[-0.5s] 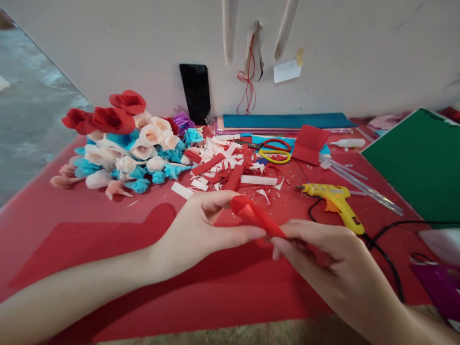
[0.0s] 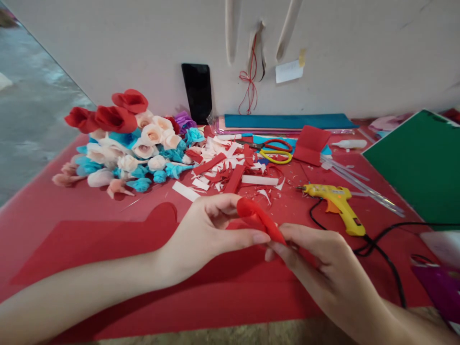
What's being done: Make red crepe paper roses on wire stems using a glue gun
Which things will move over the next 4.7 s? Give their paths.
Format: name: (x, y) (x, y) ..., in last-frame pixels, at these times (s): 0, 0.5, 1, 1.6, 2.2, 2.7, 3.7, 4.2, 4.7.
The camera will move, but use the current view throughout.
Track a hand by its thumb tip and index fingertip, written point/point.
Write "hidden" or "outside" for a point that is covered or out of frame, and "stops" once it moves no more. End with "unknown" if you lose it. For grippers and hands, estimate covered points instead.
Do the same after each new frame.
red crepe paper petal: (260, 219) (253, 229) (251, 227) (249, 234) (256, 245) (255, 250) (253, 243) stops
left hand: (271, 238)/(273, 225) (274, 245)/(252, 229) (271, 249)/(256, 224) (275, 258)/(257, 221) (273, 268)/(278, 244) (269, 263)/(272, 254) (261, 250)/(262, 250) (262, 245)/(264, 245) (263, 246)/(267, 243)
right hand: (274, 241)/(273, 263) (264, 249)/(268, 260) (269, 247)/(289, 272) (266, 247)/(279, 268) (282, 263)/(289, 281) (279, 266)/(286, 279) (273, 254)/(269, 252) (274, 252)/(269, 261) (274, 248)/(267, 253)

